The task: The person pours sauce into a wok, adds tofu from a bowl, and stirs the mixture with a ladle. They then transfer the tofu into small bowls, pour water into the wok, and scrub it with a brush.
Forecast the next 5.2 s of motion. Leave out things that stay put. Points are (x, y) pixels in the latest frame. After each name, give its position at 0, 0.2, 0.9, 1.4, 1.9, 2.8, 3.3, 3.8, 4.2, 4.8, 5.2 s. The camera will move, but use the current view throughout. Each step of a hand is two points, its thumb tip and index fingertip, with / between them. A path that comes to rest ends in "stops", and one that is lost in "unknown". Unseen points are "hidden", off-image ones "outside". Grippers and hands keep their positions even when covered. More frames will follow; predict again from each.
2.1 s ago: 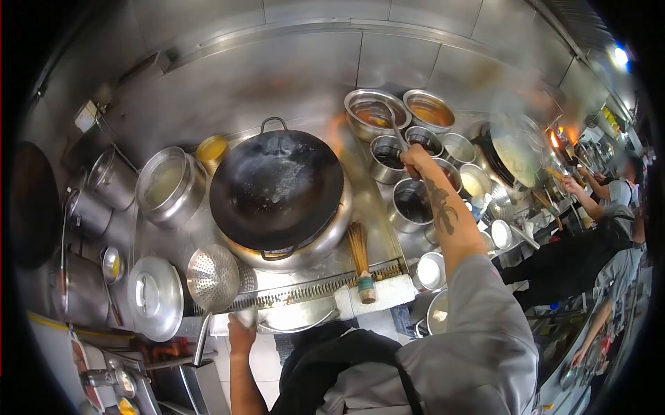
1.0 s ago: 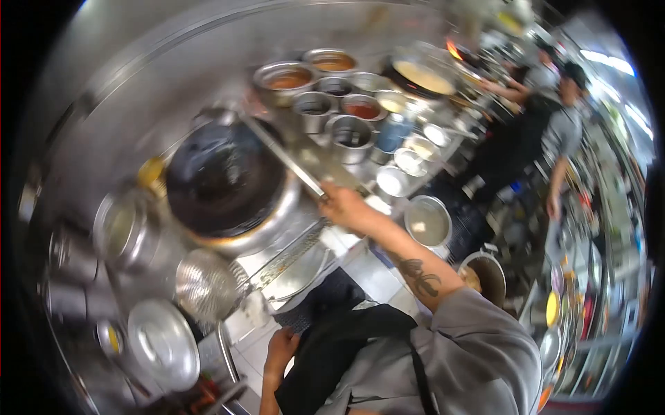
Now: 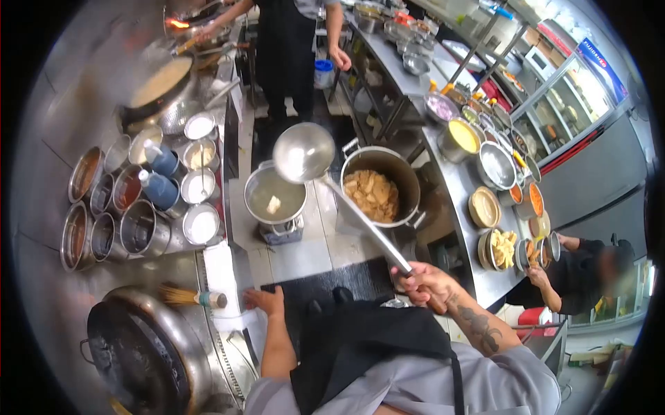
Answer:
long steel ladle with wooden handle: (351, 205) (380, 193) (430, 120) (442, 73) (413, 20) (373, 21) (378, 18) (373, 12) (377, 11) (382, 5) (388, 15)
left hand: (277, 287)/(247, 290) (277, 285)/(248, 286) (321, 237)/(309, 233) (336, 189)/(326, 182) (377, 112)/(374, 107) (328, 144)/(322, 141) (323, 140)/(317, 137) (306, 138)/(300, 134) (304, 142)/(297, 137) (304, 141)/(298, 136) (322, 135)/(315, 129)
right hand: (411, 282)/(397, 271) (427, 270)/(414, 262) (455, 182)/(444, 175) (457, 112)/(447, 107) (423, 41)/(420, 40) (379, 32)/(377, 30) (381, 26)/(381, 26) (379, 8)/(380, 8) (383, 8)/(384, 8) (390, 2)/(390, 1) (403, 21)/(400, 21)

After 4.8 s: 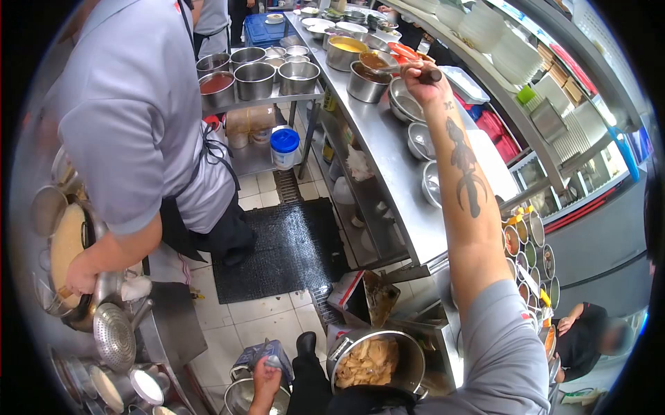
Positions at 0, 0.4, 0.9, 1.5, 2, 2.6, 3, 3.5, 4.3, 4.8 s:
long steel ladle with wooden handle: (397, 68) (450, 165) outside hidden hidden hidden hidden hidden hidden hidden
steel bowl: outside outside outside outside outside outside outside outside (498, 408) outside
fried tofu pieces: outside outside outside outside outside outside outside outside (502, 404) (496, 409)
left hand: (278, 371)/(266, 358) (302, 387)/(289, 372) outside outside outside outside outside outside outside outside
right hand: (417, 61)/(417, 59) (473, 170)/(465, 171) outside unknown

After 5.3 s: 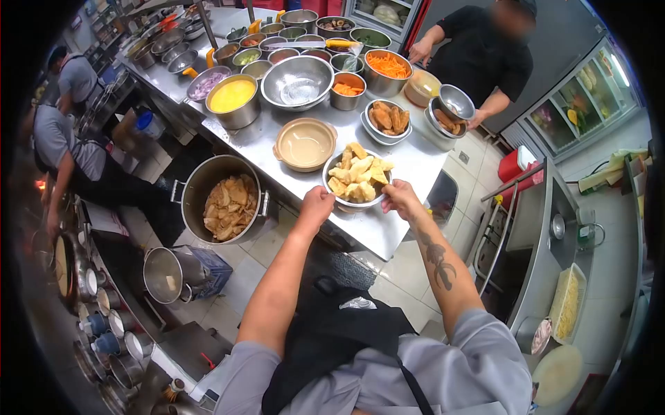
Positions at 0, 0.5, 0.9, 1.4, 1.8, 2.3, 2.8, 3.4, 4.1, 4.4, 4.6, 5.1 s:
steel bowl: (356, 178) (356, 147) (223, 289) outside outside hidden outside (395, 198) (413, 183) hidden hidden hidden
fried tofu pieces: (357, 174) (351, 144) (233, 258) outside outside outside stops
left hand: (335, 195)/(332, 196) (320, 170)/(325, 171) (223, 307)/(227, 301) outside outside outside outside (372, 212)/(373, 211) (272, 287)/(278, 293) outside outside outside
right hand: (383, 188)/(384, 190) (390, 157)/(389, 158) (261, 258)/(262, 257) (166, 414)/(157, 411) outside outside (201, 409)/(190, 402) (431, 211)/(405, 219) (430, 207)/(408, 220) (317, 256)/(321, 270) (207, 337)/(211, 334) (186, 351)/(192, 359)

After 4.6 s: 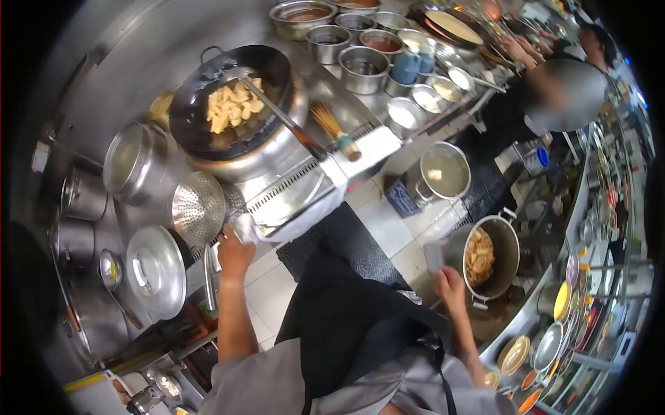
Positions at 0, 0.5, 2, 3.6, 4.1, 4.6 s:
long steel ladle with wooden handle: (274, 108) (274, 108) (305, 110) (288, 99) (282, 105) (276, 90)
fried tofu pieces: (234, 105) (234, 105) (229, 108) (232, 110) (228, 101) (223, 86)
white folded cloth: (244, 227) (224, 234) (252, 153) (242, 150) (248, 161) (258, 171)
left hand: (252, 246)/(229, 227) (224, 224)/(226, 217) (246, 134)/(249, 131) (238, 135)/(241, 133) (243, 143)/(247, 143) (255, 159)/(259, 158)
right hand: (442, 271)/(437, 271) (369, 168)/(356, 168) (387, 103)/(379, 98) (354, 90)/(348, 87) (354, 89)/(345, 86) (336, 92)/(330, 86)

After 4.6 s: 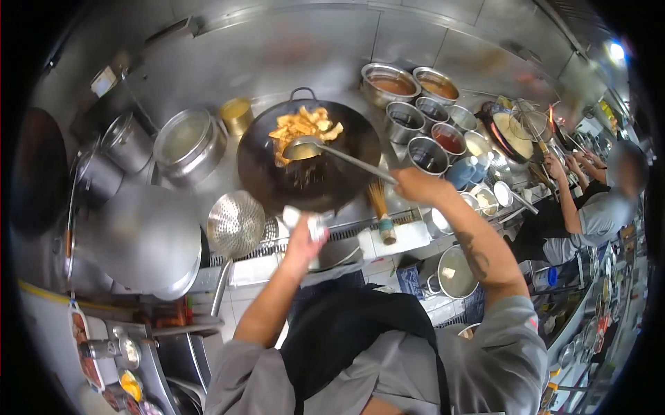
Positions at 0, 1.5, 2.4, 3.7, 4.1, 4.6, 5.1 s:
long steel ladle with wooden handle: (349, 159) (369, 175) (358, 152) (351, 172) (342, 162) (340, 188) (343, 165)
black wok: (309, 156) (312, 153) (301, 147) (307, 156) (307, 160) (296, 155) (303, 170)
fried tofu pieces: (303, 131) (301, 156) (295, 153) (301, 130) (303, 129) (290, 160) (295, 116)
white folded cloth: (306, 222) (306, 209) (292, 195) (296, 210) (303, 235) (290, 204) (297, 243)
left hand: (310, 214)/(313, 215) (307, 191)/(312, 194) (296, 185)/(298, 186) (307, 209)/(311, 210) (304, 222)/(310, 224) (297, 196)/(299, 194) (300, 229)/(304, 230)
right hand: (401, 191)/(398, 181) (435, 198)/(425, 186) (422, 184)/(415, 169) (407, 198)/(402, 184) (394, 192)/(390, 185) (406, 220)/(398, 208) (391, 208)/(389, 195)

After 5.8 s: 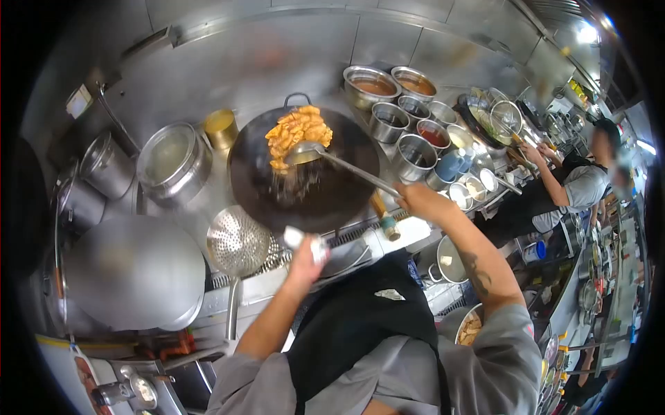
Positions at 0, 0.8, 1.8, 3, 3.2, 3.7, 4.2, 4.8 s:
long steel ladle with wooden handle: (349, 167) (349, 173) (357, 191) (461, 410) outside outside outside outside
black wok: (303, 169) (305, 163) (303, 152) (464, 351) (467, 369) (478, 389) (481, 402) (483, 403)
fried tofu pieces: (298, 134) (302, 139) (297, 155) (467, 360) (472, 379) (478, 389) (481, 402) (483, 402)
white folded cloth: (309, 244) (307, 231) (295, 210) (395, 366) (404, 375) (422, 376) (435, 393) (432, 398)
left hand: (310, 228)/(314, 229) (307, 218)/(312, 220) (300, 201)/(300, 201) (403, 365)/(403, 367) (412, 375)/(410, 377) (429, 380)/(427, 381) (439, 396)/(438, 395) (438, 402)/(437, 402)
right hand: (401, 200)/(398, 187) (401, 202)/(400, 194) (386, 256)/(388, 249) outside outside outside outside outside

